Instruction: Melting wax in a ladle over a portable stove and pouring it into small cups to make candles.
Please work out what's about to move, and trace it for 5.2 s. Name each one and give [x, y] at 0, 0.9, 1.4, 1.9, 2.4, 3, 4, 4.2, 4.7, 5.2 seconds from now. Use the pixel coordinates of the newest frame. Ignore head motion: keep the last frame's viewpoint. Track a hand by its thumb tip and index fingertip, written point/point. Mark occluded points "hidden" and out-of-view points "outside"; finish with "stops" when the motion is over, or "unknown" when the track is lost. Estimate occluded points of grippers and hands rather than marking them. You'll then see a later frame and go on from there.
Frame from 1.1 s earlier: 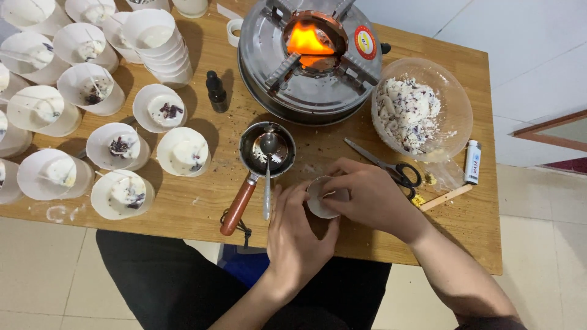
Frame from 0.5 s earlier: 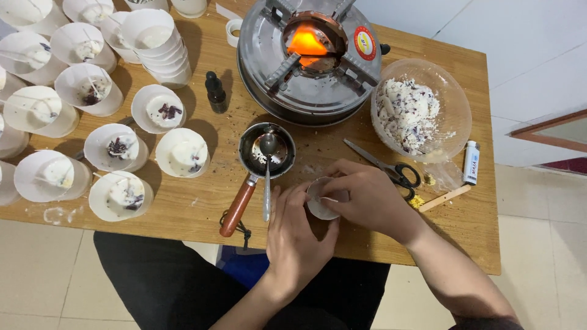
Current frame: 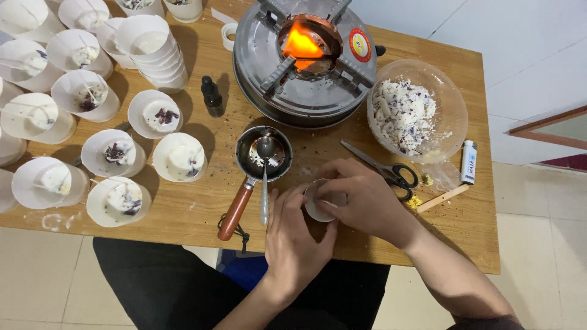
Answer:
left hand: [333, 217]/[306, 194] [333, 217]/[306, 196] [331, 217]/[307, 196] [330, 211]/[303, 187] [347, 289]/[330, 273] unknown
right hand: [319, 203]/[318, 200] [318, 205]/[321, 200] [318, 208]/[321, 200] [319, 209]/[347, 185] [389, 174]/[374, 137] [537, 210]/outside outside/[557, 59] [502, 18]/[540, 66] [471, 64]/[461, 22] [450, 76]/[456, 12]

